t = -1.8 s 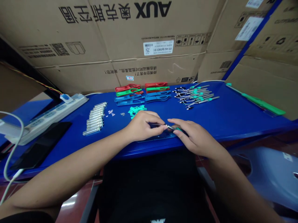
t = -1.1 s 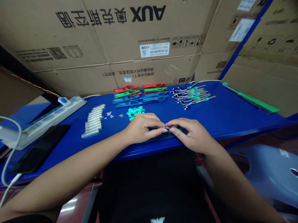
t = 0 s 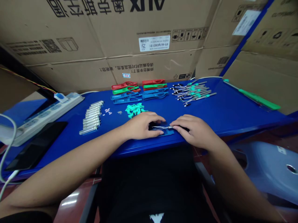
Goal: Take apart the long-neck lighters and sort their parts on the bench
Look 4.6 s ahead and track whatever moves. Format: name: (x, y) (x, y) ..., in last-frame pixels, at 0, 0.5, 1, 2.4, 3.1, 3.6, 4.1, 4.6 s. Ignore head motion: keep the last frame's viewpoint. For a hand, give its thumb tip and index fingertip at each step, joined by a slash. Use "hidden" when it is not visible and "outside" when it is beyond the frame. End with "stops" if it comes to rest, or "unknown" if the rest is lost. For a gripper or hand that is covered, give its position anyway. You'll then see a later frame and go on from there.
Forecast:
translucent blue lighter shell half: (159, 131) (160, 132) (160, 133) (158, 134) (156, 135) (155, 135) (154, 136) (153, 136)
metal lighter neck with green collar and wires: (179, 128) (179, 132) (181, 131) (177, 132) (172, 134) stops
left hand: (163, 134)/(167, 123) (162, 135)/(166, 127) (157, 131)/(159, 132) (152, 137)/(158, 136) (149, 138)/(159, 138) (147, 138)/(156, 137) (143, 141)/(155, 141) (143, 139)/(152, 139)
right hand: (174, 127)/(169, 128) (177, 133)/(171, 134) (174, 132)/(172, 133) (175, 133)/(173, 135) (173, 137)/(166, 138) (171, 137)/(165, 139) stops

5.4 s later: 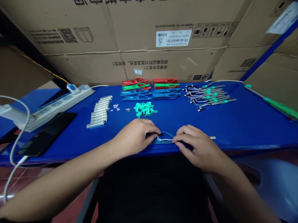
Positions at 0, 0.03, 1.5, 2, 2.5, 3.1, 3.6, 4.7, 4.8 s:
left hand: (157, 134)/(163, 135) (157, 135)/(163, 136) (156, 145)/(162, 144) (156, 145)/(163, 145) (156, 145)/(162, 144) (157, 146)/(162, 145) (158, 146)/(162, 147) (160, 150)/(162, 149) (159, 150)/(162, 150)
right hand: (179, 143)/(173, 144) (179, 143)/(173, 144) (179, 144)/(173, 145) (177, 144)/(175, 146) (173, 146)/(168, 144) (172, 144)/(169, 146) (173, 146)/(170, 147) stops

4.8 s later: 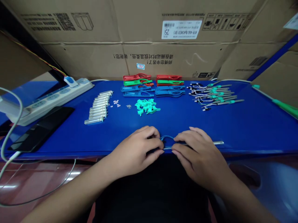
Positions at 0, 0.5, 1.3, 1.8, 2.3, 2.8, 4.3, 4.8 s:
translucent blue lighter shell half: (165, 144) (166, 144) (165, 144) (165, 145) (165, 145) (164, 145) (154, 130) (154, 130)
metal lighter neck with green collar and wires: (188, 147) (189, 146) (188, 148) (188, 148) (189, 149) (188, 147) (179, 132) (179, 132)
left hand: (162, 151)/(165, 151) (160, 151)/(165, 153) (160, 150)/(163, 152) (160, 150)/(163, 149) (159, 150)/(163, 151) (159, 151)/(163, 152) (144, 107)/(146, 104) (142, 109)/(149, 110)
right hand: (177, 149)/(173, 149) (184, 151)/(182, 147) (183, 149)/(177, 149) (180, 153)/(172, 151) (178, 151)/(173, 152) (177, 151)/(173, 151) (159, 111)/(160, 109) (157, 113)/(157, 111)

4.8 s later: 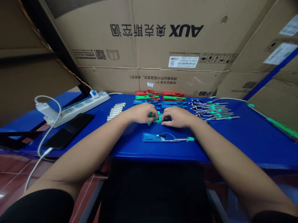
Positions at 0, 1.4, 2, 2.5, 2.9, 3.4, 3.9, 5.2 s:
translucent blue lighter shell half: (160, 138) (163, 140) (161, 143) (162, 144) (161, 145) (159, 146) (158, 145) (157, 137)
metal lighter neck with green collar and wires: (183, 139) (183, 139) (180, 143) (180, 146) (181, 148) (181, 147) (180, 146) (181, 143)
green plastic lighter trigger: (159, 118) (166, 136) (163, 140) (163, 141) (162, 143) (162, 143) (162, 141) (163, 136)
clear lighter fuel tank: (111, 127) (111, 127) (111, 127) (111, 127) (111, 127) (111, 127) (111, 127) (121, 133)
left hand: (151, 119)/(156, 120) (160, 143)/(164, 144) (157, 149)/(165, 149) (158, 150)/(165, 145) (156, 151)/(163, 150) (156, 151)/(160, 143) (156, 149)/(160, 142) (124, 134)/(125, 132)
right hand: (163, 123)/(163, 122) (172, 140)/(176, 144) (173, 146)/(173, 151) (173, 147)/(171, 151) (172, 148)/(170, 153) (168, 146)/(168, 152) (166, 145)/(167, 149) (179, 144)/(179, 145)

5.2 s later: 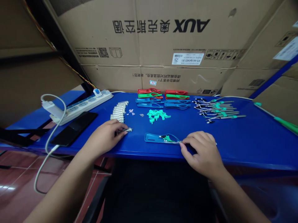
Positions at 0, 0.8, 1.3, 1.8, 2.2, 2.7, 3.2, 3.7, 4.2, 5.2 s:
clear lighter fuel tank: (124, 131) (135, 130) (135, 130) (135, 130) (135, 130) (135, 130) (135, 130) (135, 130) (141, 107) (149, 111)
tiny pink plastic ring: hidden hidden (133, 114) (149, 109) (153, 107) (150, 105) (153, 104) (156, 109) (161, 98) (155, 109)
left hand: (128, 132)/(128, 130) (129, 115)/(129, 115) (128, 119)/(130, 119) (153, 109)/(149, 109) (154, 108)/(152, 107) (153, 105)/(150, 106) (153, 102)/(153, 108) (141, 129)/(141, 124) (142, 109)/(142, 109) (151, 113)/(154, 109)
right hand: (183, 143)/(183, 144) (167, 96)/(165, 97) (155, 114)/(154, 116) (150, 112)/(150, 113) (154, 108)/(153, 111) (153, 108)/(151, 110) (156, 107)/(155, 109) (157, 110)/(155, 112) (163, 101)/(162, 103) (159, 112)/(157, 114)

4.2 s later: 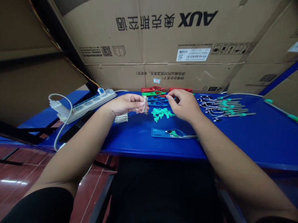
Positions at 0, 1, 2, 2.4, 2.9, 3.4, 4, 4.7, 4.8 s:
clear lighter fuel tank: (145, 105) (153, 109) (153, 110) (153, 109) (154, 110) (154, 110) (159, 131) (162, 133) (162, 133)
tiny pink plastic ring: (166, 96) (160, 107) (160, 108) (159, 108) (160, 110) (160, 110) hidden hidden hidden
left hand: (147, 107)/(147, 107) (156, 111)/(158, 107) (153, 111)/(159, 110) (152, 109)/(158, 108) (149, 108)/(158, 109) (149, 109)/(158, 110) (158, 133)/(163, 130) (163, 135)/(168, 131) (163, 135)/(169, 131)
right hand: (168, 98)/(167, 101) (164, 110)/(162, 112) (162, 110)/(161, 111) (163, 110)/(161, 112) (164, 112)/(163, 114) (163, 113)/(161, 115) (198, 131)/(189, 127) (200, 139)/(193, 135) (199, 139)/(193, 136)

